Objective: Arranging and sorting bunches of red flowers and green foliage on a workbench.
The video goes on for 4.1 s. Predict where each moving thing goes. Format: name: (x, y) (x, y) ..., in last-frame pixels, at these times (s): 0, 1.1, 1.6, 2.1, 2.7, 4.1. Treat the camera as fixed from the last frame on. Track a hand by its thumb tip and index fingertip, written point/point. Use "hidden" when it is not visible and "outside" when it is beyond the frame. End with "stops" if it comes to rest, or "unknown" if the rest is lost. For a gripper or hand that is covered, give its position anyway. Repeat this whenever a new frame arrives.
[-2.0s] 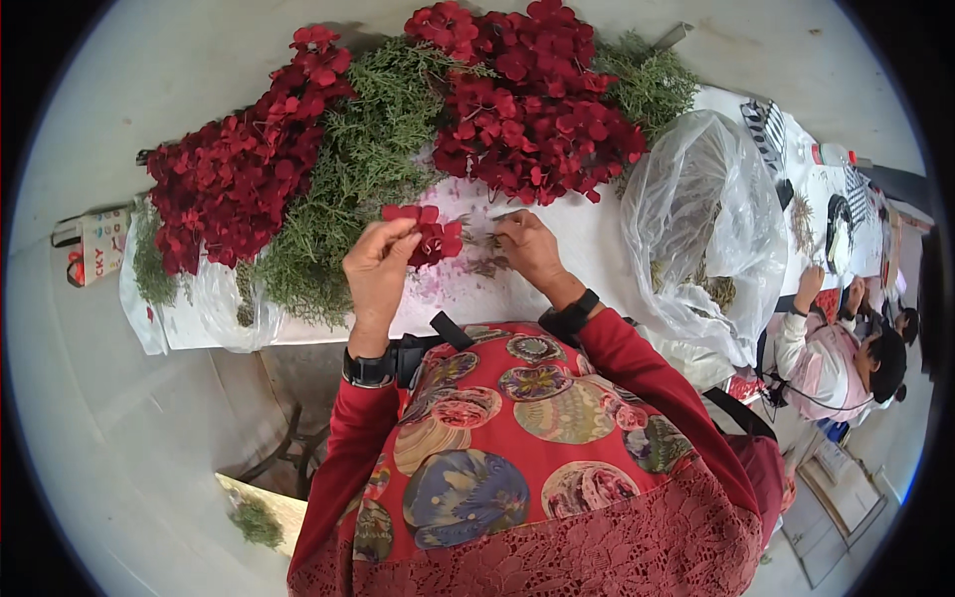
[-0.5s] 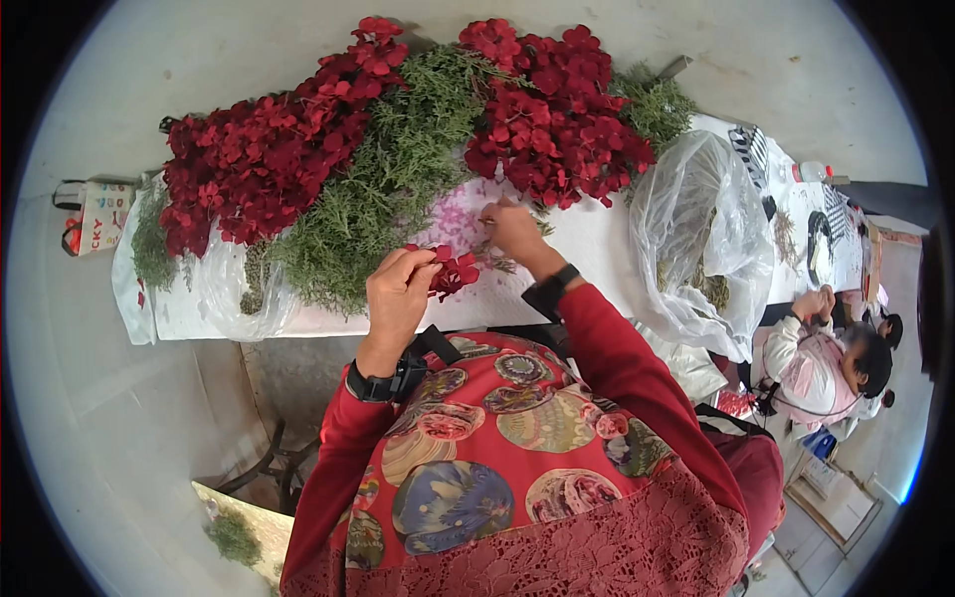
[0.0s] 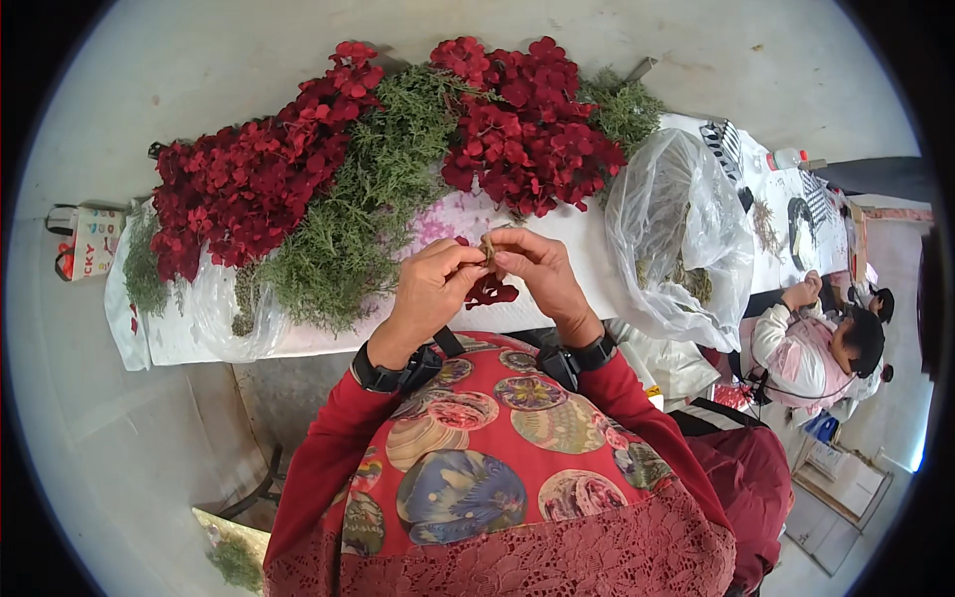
red flower cluster: (486, 284) (471, 274) (465, 286) (466, 292) (503, 281) (487, 247)
small green stem piece: (489, 251) (486, 260) (472, 273) (472, 281) (518, 268) (498, 247)
left hand: (478, 268)/(478, 257) (459, 265)/(459, 254) (457, 274)/(458, 263) unknown
right hand: (500, 255)/(491, 235) (497, 269)/(487, 252) (482, 279)/(476, 263) (479, 286)/(474, 272) (531, 275)/(527, 264) (504, 254)/(504, 238)

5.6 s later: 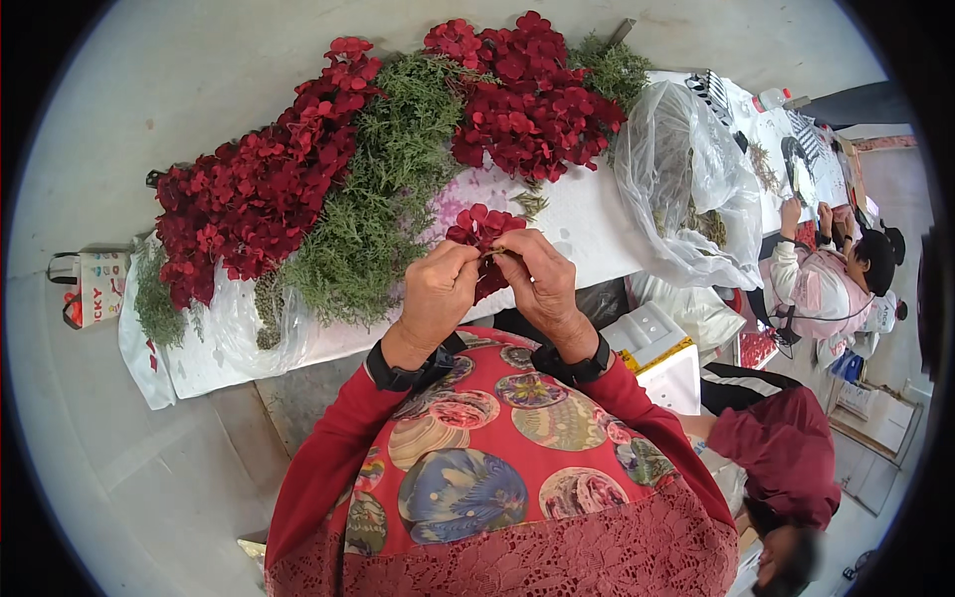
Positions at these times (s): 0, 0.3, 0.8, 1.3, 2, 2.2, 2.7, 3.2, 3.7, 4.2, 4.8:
red flower cluster: (485, 243) (491, 249) (507, 261) (634, 403) hidden hidden hidden hidden hidden hidden hidden
red flower cluster: hidden hidden hidden hidden (481, 151) (479, 159) (511, 203) (525, 200) (515, 202) (547, 217) (572, 201)
small green stem piece: (492, 251) (495, 254) (509, 262) hidden hidden hidden hidden hidden hidden hidden hidden
small green stem piece: hidden hidden hidden hidden hidden hidden hidden hidden (564, 204) (589, 194) (579, 199)
left hand: (475, 261)/(476, 256) (475, 261)/(479, 258) (493, 274)/(499, 269) (489, 240)/(492, 226) (500, 170)/(492, 169) (474, 187)/(469, 178) (500, 227)/(500, 216) (514, 225)/(516, 213) (505, 226)/(506, 216) (536, 214)/(531, 210) (562, 209)/(559, 202)
right hand: (501, 255)/(501, 241) (504, 258)/(503, 246) (519, 269)/(520, 255) (654, 397)/(657, 394) (561, 241)/(558, 226) (539, 216)/(534, 203) (562, 219)/(560, 207) (558, 219)/(565, 208) (572, 221)/(567, 212) (591, 204)/(589, 189) (590, 206)/(587, 191)

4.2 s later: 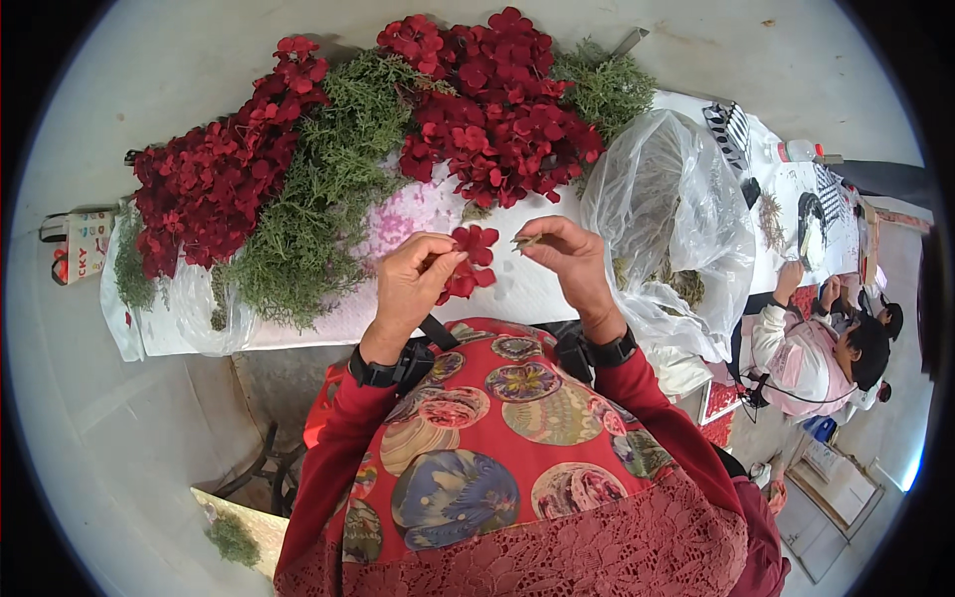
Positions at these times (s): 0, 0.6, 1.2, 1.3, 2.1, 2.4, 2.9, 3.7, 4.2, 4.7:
red flower cluster: (469, 261) (491, 255) (487, 257) (487, 256) (484, 268) (486, 279) (496, 286) (515, 270) (520, 282) (518, 271)
small green stem piece: (527, 240) (500, 253) (493, 255) (493, 255) (491, 264) (492, 269) (500, 265) (524, 247) (527, 261) (529, 250)
left hand: (458, 257)/(453, 251) (483, 258)/(477, 252) (475, 261)/(474, 257) (474, 260)/(473, 257) (482, 265)/(475, 264) (481, 269)/(477, 268) (490, 265)/(489, 264) (512, 252)/(507, 248) (514, 261)/(512, 262) (516, 256)/(513, 248)
right hand: (528, 252)/(527, 235) (514, 263)/(510, 246) (505, 262)/(503, 248) (505, 262)/(504, 247) (504, 266)/(502, 255) (506, 271)/(501, 260) (516, 271)/(511, 261) (532, 253)/(535, 240) (535, 267)/(540, 259) (539, 259)/(544, 251)

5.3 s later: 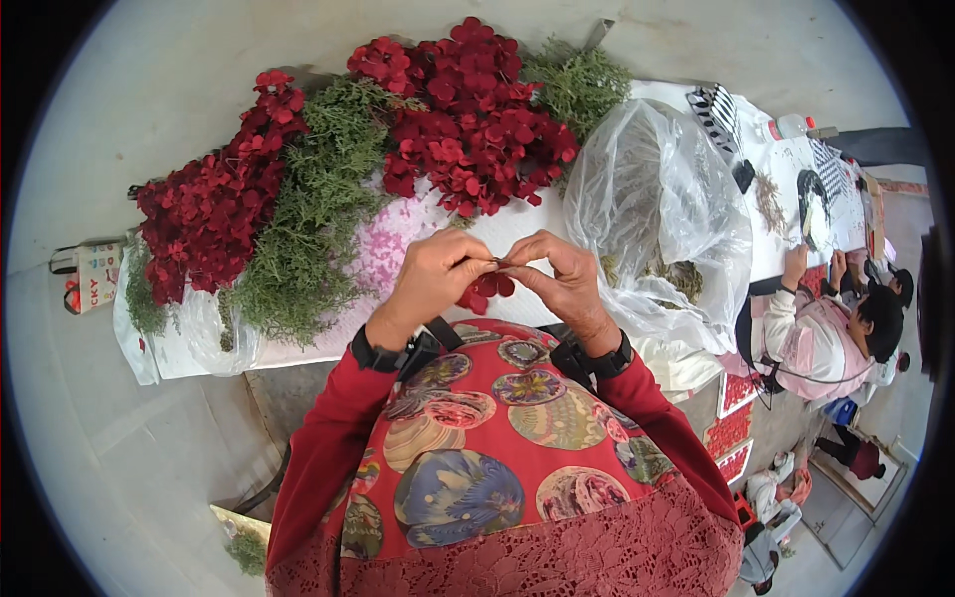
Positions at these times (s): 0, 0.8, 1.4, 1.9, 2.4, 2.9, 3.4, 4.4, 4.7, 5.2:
red flower cluster: (485, 285) (520, 243) (411, 273) (391, 293) (370, 317) (368, 322) (375, 316) (389, 316) (390, 319) (398, 326)
small green stem piece: (497, 261) (546, 233) hidden hidden hidden hidden hidden hidden hidden hidden
left hand: (483, 255)/(478, 245) (425, 195)/(417, 185) (393, 283)/(393, 274) (370, 307)/(368, 302) (365, 329)/(361, 323) (368, 334)/(362, 329) (377, 332)/(371, 328) (391, 328)/(391, 326) (391, 329)/(391, 325) (400, 332)/(397, 325)
right hand: (513, 272)/(518, 263) (545, 241)/(549, 232) (427, 280)/(427, 266) (422, 310)/(425, 297) (385, 337)/(385, 330) (386, 342)/(386, 336) (392, 339)/(393, 332) (410, 336)/(408, 330) (408, 338)/(406, 331) (415, 337)/(415, 328)

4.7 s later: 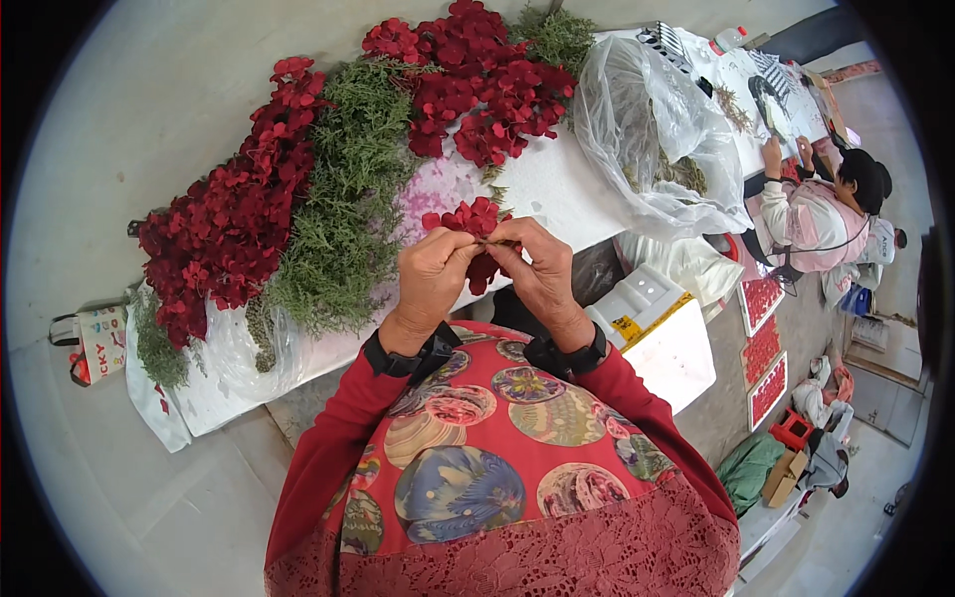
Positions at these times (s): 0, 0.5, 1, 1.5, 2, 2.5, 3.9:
red flower cluster: (473, 234) (478, 245) (672, 328) hidden hidden hidden hidden
red flower cluster: hidden hidden hidden hidden (480, 114) (497, 93) (534, 157)
small green stem piece: hidden hidden hidden (490, 216) (533, 194) (554, 165) (547, 145)
left hand: (474, 246)/(473, 242) (480, 252)/(476, 245) (421, 221)/(415, 209) (473, 237)/(462, 215) (488, 122)/(475, 115) (484, 102)/(476, 101) (530, 156)/(525, 147)
right hand: (495, 247)/(494, 237) (497, 251)/(496, 241) (681, 339)/(688, 333) (514, 231)/(508, 216) (533, 204)/(532, 193) (549, 170)/(541, 160) (554, 151)/(544, 141)

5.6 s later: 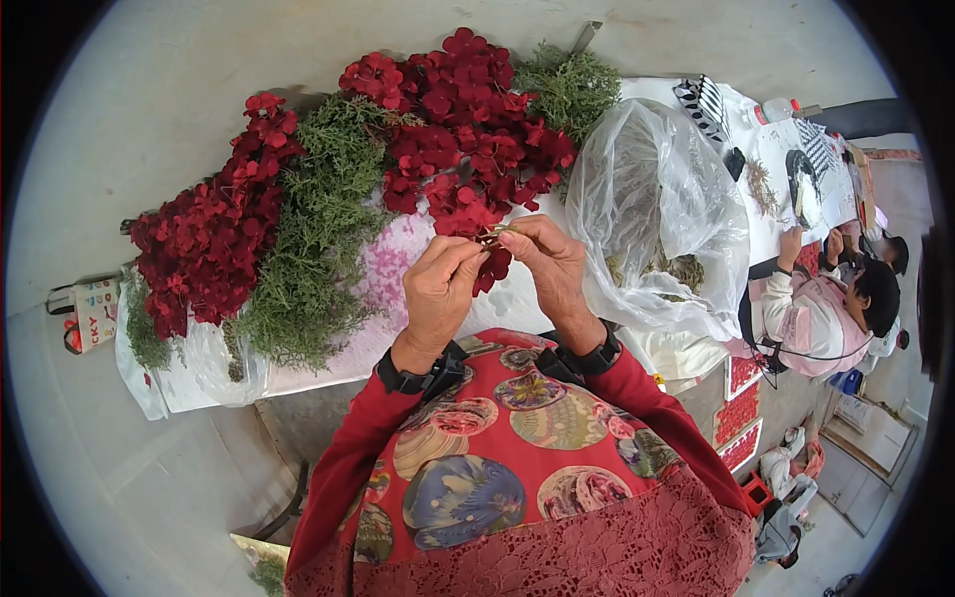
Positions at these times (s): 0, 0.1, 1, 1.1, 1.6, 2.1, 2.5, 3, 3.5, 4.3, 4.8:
red flower cluster: (477, 246) (477, 246) (472, 254) (474, 255) (496, 274) (503, 287) (516, 284) (523, 257) (469, 273) (412, 329) (400, 344)
small green stem piece: (491, 234) (491, 234) (487, 242) (486, 245) (498, 257) (509, 268) (527, 264) (552, 248) hidden hidden hidden
left hand: (481, 255)/(478, 246) (480, 255)/(478, 246) (476, 263)/(475, 255) (475, 263)/(477, 254) (482, 266)/(482, 263) (495, 270)/(497, 268) (507, 265)/(508, 262) (444, 206)/(434, 198) (456, 292)/(450, 289) (406, 344)/(404, 338) (401, 356)/(400, 355)
right hand: (505, 240)/(503, 235) (505, 240)/(504, 234) (498, 251)/(497, 244) (496, 253)/(495, 246) (523, 254)/(520, 233) (520, 279)/(512, 259) (534, 271)/(531, 261) (561, 251)/(559, 242) (503, 277)/(503, 262) (436, 344)/(437, 331) (423, 362)/(422, 356)

